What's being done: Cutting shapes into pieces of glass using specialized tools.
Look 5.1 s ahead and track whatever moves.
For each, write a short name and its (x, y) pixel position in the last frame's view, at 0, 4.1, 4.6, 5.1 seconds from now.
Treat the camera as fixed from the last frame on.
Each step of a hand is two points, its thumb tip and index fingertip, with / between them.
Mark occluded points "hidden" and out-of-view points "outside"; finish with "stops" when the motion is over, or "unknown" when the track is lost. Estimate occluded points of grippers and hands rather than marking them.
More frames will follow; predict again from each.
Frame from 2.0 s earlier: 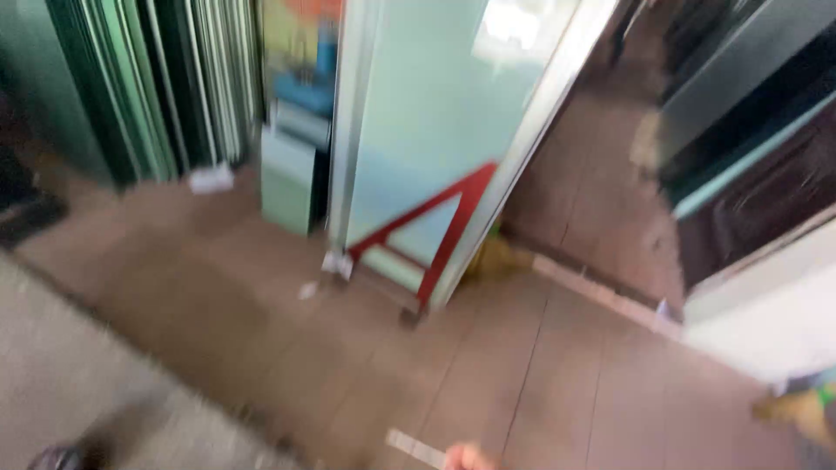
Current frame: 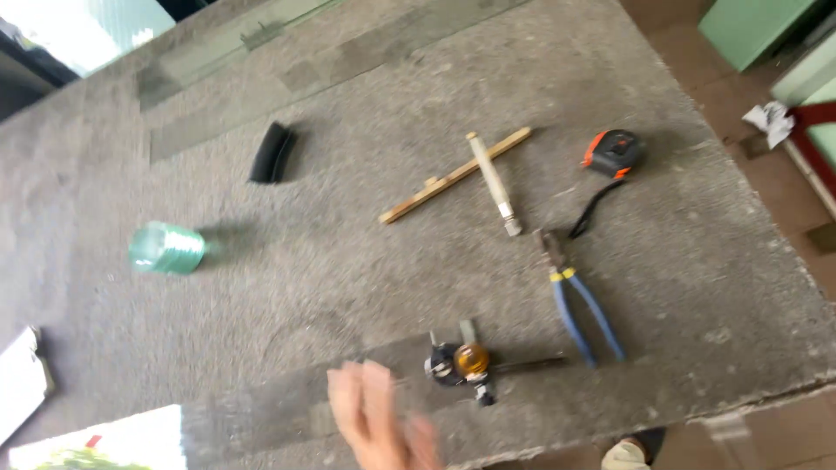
black circle glass cutter with orange knob: (468, 364) (487, 388) (494, 392) (501, 397)

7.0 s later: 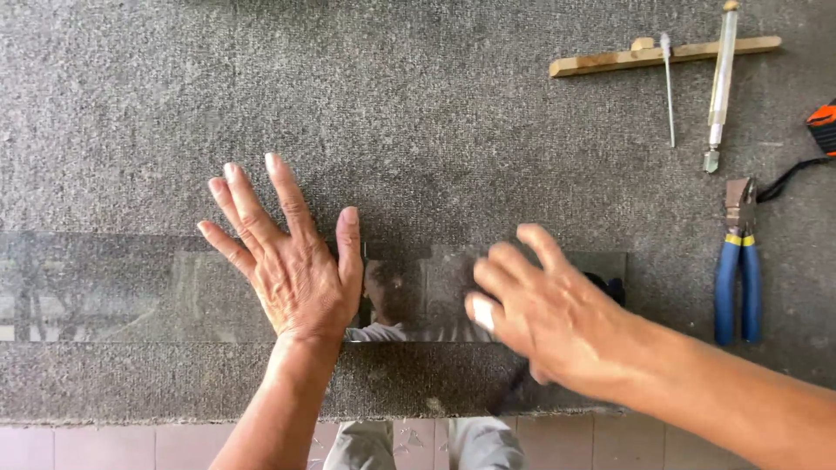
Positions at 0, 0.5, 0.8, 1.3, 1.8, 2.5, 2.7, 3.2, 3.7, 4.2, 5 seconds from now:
black circle glass cutter with orange knob: (594, 290) (586, 263) (613, 275) (637, 293) (673, 320) (565, 290) (548, 285) (447, 122) stops
pen-style glass cutter: (721, 86) (721, 86) (721, 86) (721, 86) (721, 86) (721, 86) (707, 92) (666, 153) (570, 346) (638, 372) (575, 410)
right hand: (523, 339)/(470, 296) (569, 237)/(628, 169) (633, 250)/(712, 216) unknown

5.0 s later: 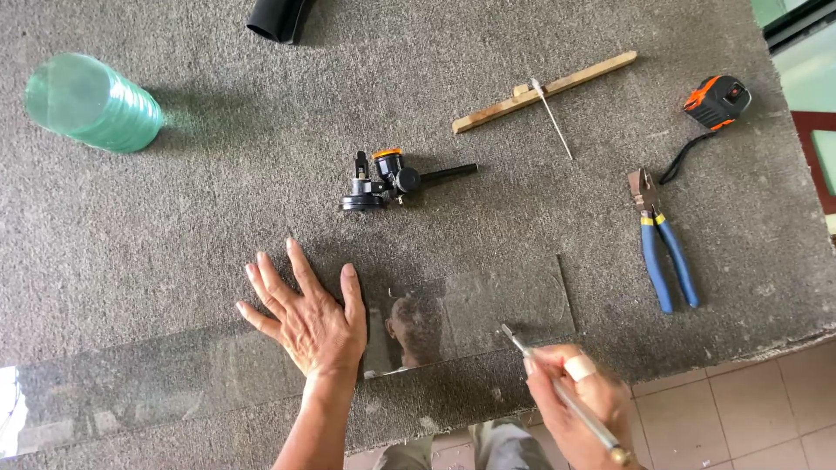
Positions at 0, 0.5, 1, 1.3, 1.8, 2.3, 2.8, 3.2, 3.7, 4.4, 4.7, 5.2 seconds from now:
pen-style glass cutter: (566, 393) (560, 383) (549, 386) (546, 386) (547, 412) (540, 315) (537, 343) (659, 340) (616, 334) (570, 369) (567, 366) (567, 377)
long glass strip: (248, 368) (248, 368) (248, 368) (248, 368) (248, 368) (248, 368) (248, 368) (248, 368) (222, 360) (240, 353) (231, 356) (221, 368)
left hand: (347, 270)/(285, 244) (346, 271)/(285, 244) (349, 270)/(287, 243) (349, 270)/(288, 243) (349, 272)/(288, 245) (348, 273)/(285, 247) (345, 271)/(280, 244) (357, 351)/(321, 336) (416, 351)/(427, 351) (416, 326)/(438, 322) (422, 325)/(445, 321) (416, 324)/(445, 327)
right hand: (533, 364)/(538, 356) (527, 361)/(529, 355) (523, 363)/(533, 362) (519, 359)/(533, 362) (530, 386)/(546, 393) (513, 294)/(525, 303) (510, 311)/(524, 324) (620, 329)/(608, 310) (590, 321)/(570, 310) (558, 358)/(545, 356) (557, 360)/(545, 360) (540, 353)/(531, 371)

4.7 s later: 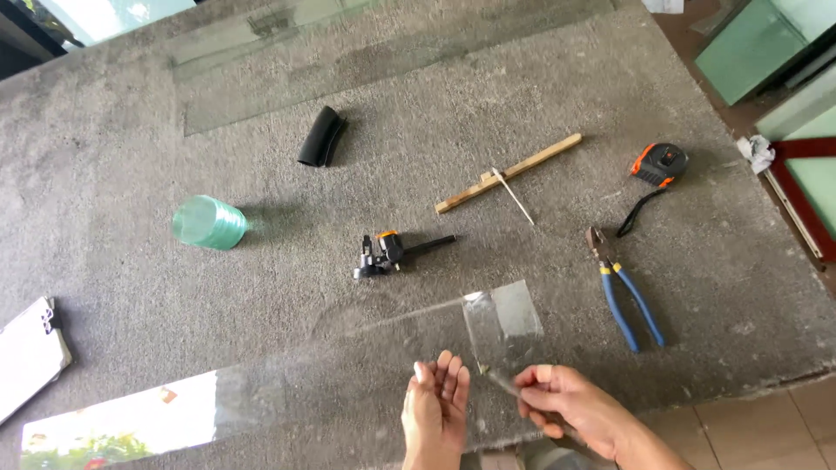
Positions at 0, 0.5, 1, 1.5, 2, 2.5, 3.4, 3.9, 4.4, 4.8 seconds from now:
pen-style glass cutter: (528, 399) (529, 409) (526, 388) (565, 419) (547, 282) stops
blue-handled pliers: (617, 281) (617, 281) (617, 281) (617, 281) (617, 281) (645, 303) outside outside outside outside
long glass strip: (277, 389) (266, 397) (252, 401) (348, 388) stops
small glass piece: hidden hidden (508, 338) (522, 380) (525, 386) (534, 392) (555, 398) (555, 400) (555, 404) (547, 403)
left hand: (415, 367)/(436, 364) (408, 365)/(433, 368) (409, 368)/(434, 368) (478, 369)/(490, 379) (510, 385)/(506, 384) (520, 392)/(514, 403) (545, 406)/(514, 364) (547, 408)/(511, 368) (538, 396)/(529, 393) (546, 409)/(543, 344)
right hand: (521, 395)/(515, 396) (505, 388)/(502, 406) (504, 356)/(510, 383) (529, 410)/(540, 410) (555, 292)/(570, 260) (656, 341)/(673, 334) outside outside outside outside

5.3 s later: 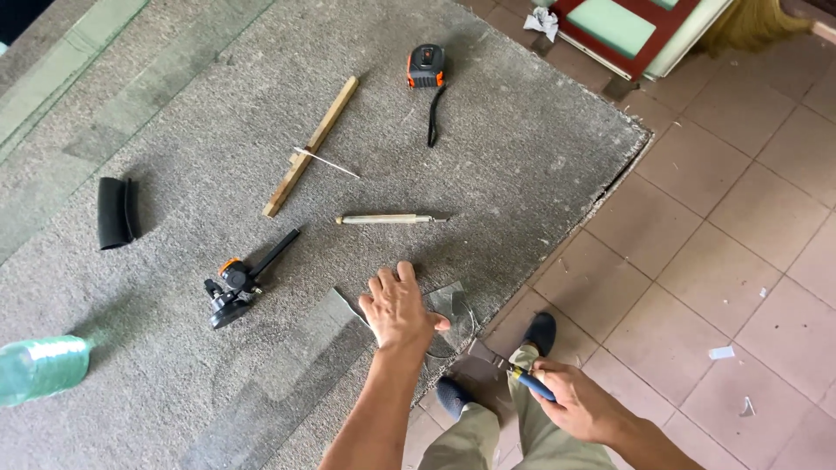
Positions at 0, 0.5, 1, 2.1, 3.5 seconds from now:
blue-handled pliers: (522, 377) (566, 413) (552, 376) (533, 373) (530, 377)
small glass piece: (444, 320) (461, 317) (469, 306) (459, 314) (445, 331)
left hand: (449, 324)/(405, 278) (456, 322)/(411, 311) (467, 315)/(435, 274) (454, 316)/(406, 291) (446, 329)/(410, 281)
right hand: (536, 394)/(540, 387) (577, 435)/(583, 429) (576, 406)/(548, 387) (541, 388)/(547, 387) (555, 400)/(542, 391)

